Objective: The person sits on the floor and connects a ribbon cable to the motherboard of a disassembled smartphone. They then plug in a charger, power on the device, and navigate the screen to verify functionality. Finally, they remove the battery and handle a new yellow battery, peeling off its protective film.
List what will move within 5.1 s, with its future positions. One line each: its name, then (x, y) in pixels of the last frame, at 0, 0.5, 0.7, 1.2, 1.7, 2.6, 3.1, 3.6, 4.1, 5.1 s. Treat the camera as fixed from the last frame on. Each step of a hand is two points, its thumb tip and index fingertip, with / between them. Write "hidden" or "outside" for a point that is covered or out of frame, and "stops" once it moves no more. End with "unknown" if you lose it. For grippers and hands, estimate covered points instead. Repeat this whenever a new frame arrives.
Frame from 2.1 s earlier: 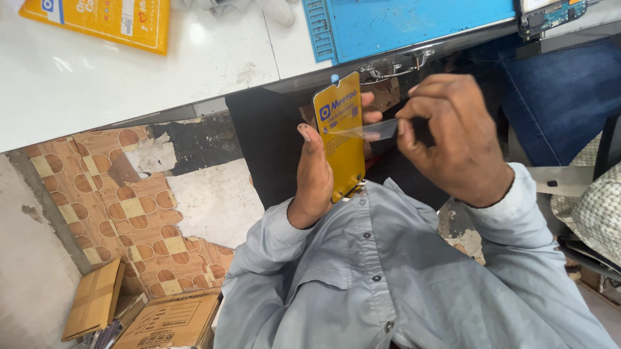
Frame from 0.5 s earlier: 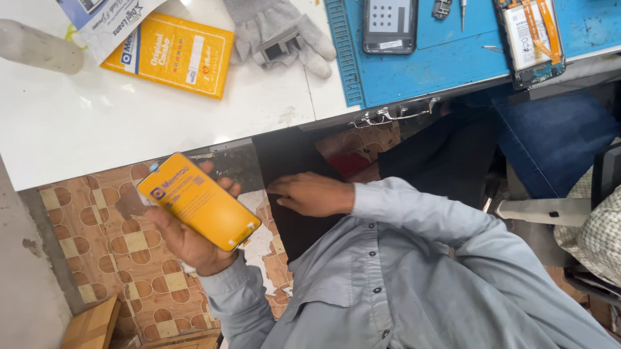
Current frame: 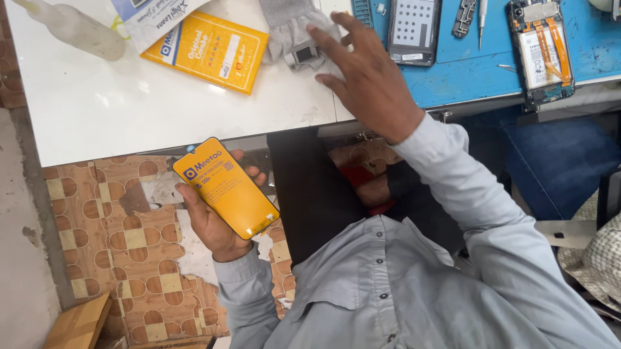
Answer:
yellow-backed phone display panel: (226, 188) (269, 172) (289, 164) (338, 129) (346, 122) (397, 96) (345, 117) (285, 115) (275, 105) (277, 111)
yellow Meetoo packaging pouch: (206, 50) (206, 50) (206, 50) (206, 50) (253, 70) (280, 129) (270, 80) (261, 74) (258, 75) (263, 78)
grey work glove: (299, 35) (301, 10) outside stops
left hand: (176, 191)/(207, 151) (224, 157)/(264, 127) (245, 141)/(287, 115) (277, 119)/(268, 102) (287, 127)/(271, 99) (257, 170)/(256, 157) (296, 147)/(277, 109) (269, 150)/(259, 109) (266, 150)/(248, 106) (256, 159)/(268, 156)
right hand: (320, 77)/(318, 32) (336, 40)/(347, 20) (340, 138)/(334, 139) (365, 151)/(351, 159) (373, 143)/(356, 150) (421, 127)/(401, 132) (373, 137)/(357, 142) (315, 134)/(306, 142) (320, 140)/(315, 138) (319, 152)/(309, 157)

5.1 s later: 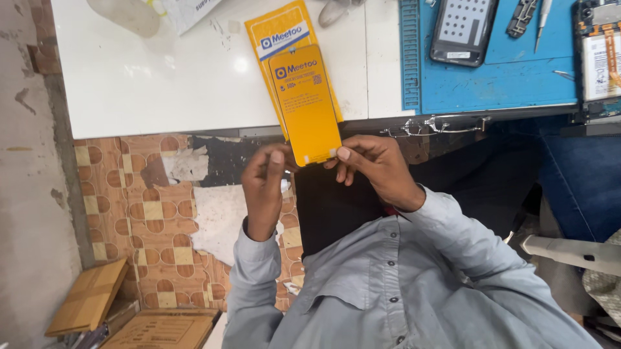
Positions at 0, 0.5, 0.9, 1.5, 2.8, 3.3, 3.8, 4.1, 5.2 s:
yellow-backed phone display panel: (305, 105) (320, 135) (336, 165) (357, 184) (408, 246) (411, 239) (408, 238) stops
left hand: (280, 153)/(291, 150) (336, 179)/(327, 162) (343, 195)/(339, 175) (374, 195)/(359, 180) (413, 211)/(412, 205) stops
right hand: (344, 151)/(333, 155) (367, 175)/(362, 169) (397, 178)/(392, 172) (411, 170)/(401, 159) (419, 224)/(409, 219) (427, 212)/(435, 200) (431, 213)/(427, 208) (421, 212)/(425, 207) (416, 213)/(424, 207)

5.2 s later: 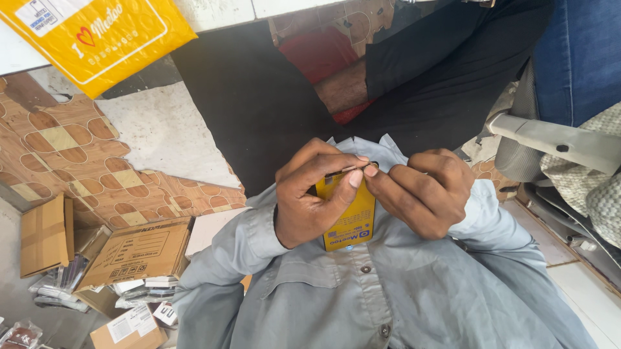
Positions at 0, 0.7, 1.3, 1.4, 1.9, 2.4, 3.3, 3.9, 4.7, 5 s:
left hand: (360, 174)/(360, 159) (358, 172)/(358, 157) (352, 177)/(352, 161) (350, 178)/(351, 163) (353, 184)/(352, 169) (354, 186)/(353, 171) (355, 185)/(353, 169) (356, 185)/(355, 168) (347, 177)/(348, 162) (348, 175)/(346, 160)
right hand: (363, 165)/(373, 165) (367, 162)/(370, 164) (366, 167)/(380, 162) (363, 171)/(376, 164) (362, 172)/(375, 168) (362, 173)/(373, 169) (364, 174)/(375, 168) (364, 172)/(376, 167) (404, 148)/(403, 137) (404, 141)/(411, 133)

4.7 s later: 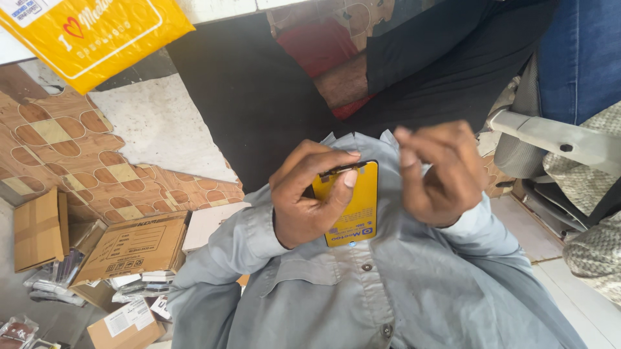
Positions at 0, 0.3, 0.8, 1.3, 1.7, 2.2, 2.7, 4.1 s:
left hand: (349, 172)/(350, 156) (350, 170)/(348, 154) (343, 178)/(332, 160) (339, 178)/(332, 163) (340, 172)/(337, 159) (337, 172)/(336, 160) (336, 172)/(336, 161) (336, 168)/(338, 153)
right hand: (408, 142)/(407, 130) (409, 134)/(416, 125) (356, 172)/(354, 157) (353, 171)/(355, 158) (350, 178)/(357, 176) (346, 180)/(344, 173) (343, 182)/(343, 173) (348, 185)/(352, 173)

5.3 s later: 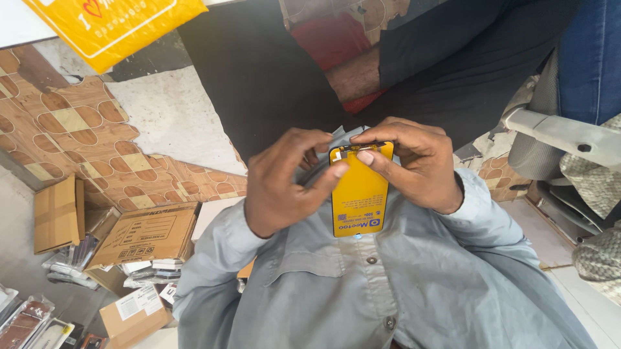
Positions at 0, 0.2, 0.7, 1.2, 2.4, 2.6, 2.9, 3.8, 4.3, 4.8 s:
yellow-backed phone display panel: (360, 191) (361, 191) (361, 192) (364, 202) (367, 202) (367, 201) (364, 201) (359, 201) (359, 205) (359, 210)
small white adhesive liner scrap: (338, 155) (320, 146) (287, 88) stops
left hand: (338, 162)/(323, 137) (328, 147)/(317, 127) (352, 172)/(352, 138) (364, 192)/(360, 160) (366, 205)/(361, 177) (365, 206)/(361, 177) (364, 203)/(359, 176) (362, 198)/(355, 170) (347, 193)/(356, 172) (353, 188)/(357, 183)
right hand: (364, 156)/(357, 140) (364, 155)/(356, 139) (364, 153)/(361, 136) (378, 169)/(384, 168) (381, 195)/(381, 200) (386, 198)/(384, 199) (385, 199)/(379, 198) (377, 198)/(376, 191) (374, 196)/(369, 188) (375, 206)/(374, 197)

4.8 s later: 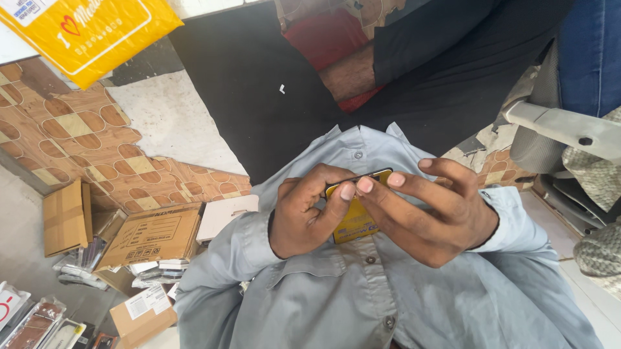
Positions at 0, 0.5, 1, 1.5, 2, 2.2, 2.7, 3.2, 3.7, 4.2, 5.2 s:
yellow-backed phone display panel: (356, 209) (363, 214) (363, 218) (361, 216) (362, 218) (362, 218) (362, 218) (363, 215) (364, 214) (376, 228) (449, 146)
yellow Meetoo packaging pouch: (59, 6) (59, 6) (59, 6) (59, 6) (59, 6) (59, 6) (59, 6) (59, 6) (59, 6) (59, 6) outside
left hand: (350, 187)/(353, 181) (352, 200)/(353, 189) (345, 202)/(348, 186) (341, 199)/(345, 184) (341, 205)/(347, 184) (342, 205)/(348, 185) (342, 203)/(349, 185) (346, 202)/(350, 185) (344, 204)/(349, 184) (358, 236)/(363, 220) (240, 100)/(165, 17)
right hand: (372, 205)/(370, 196) (382, 199)/(380, 179) (382, 195)/(377, 182) (382, 192)/(375, 180) (384, 193)/(377, 181) (384, 194)/(378, 182) (385, 194)/(378, 182) (386, 189)/(379, 180) (389, 187)/(383, 178) (401, 227)/(400, 211) (539, 113)/(521, 83)

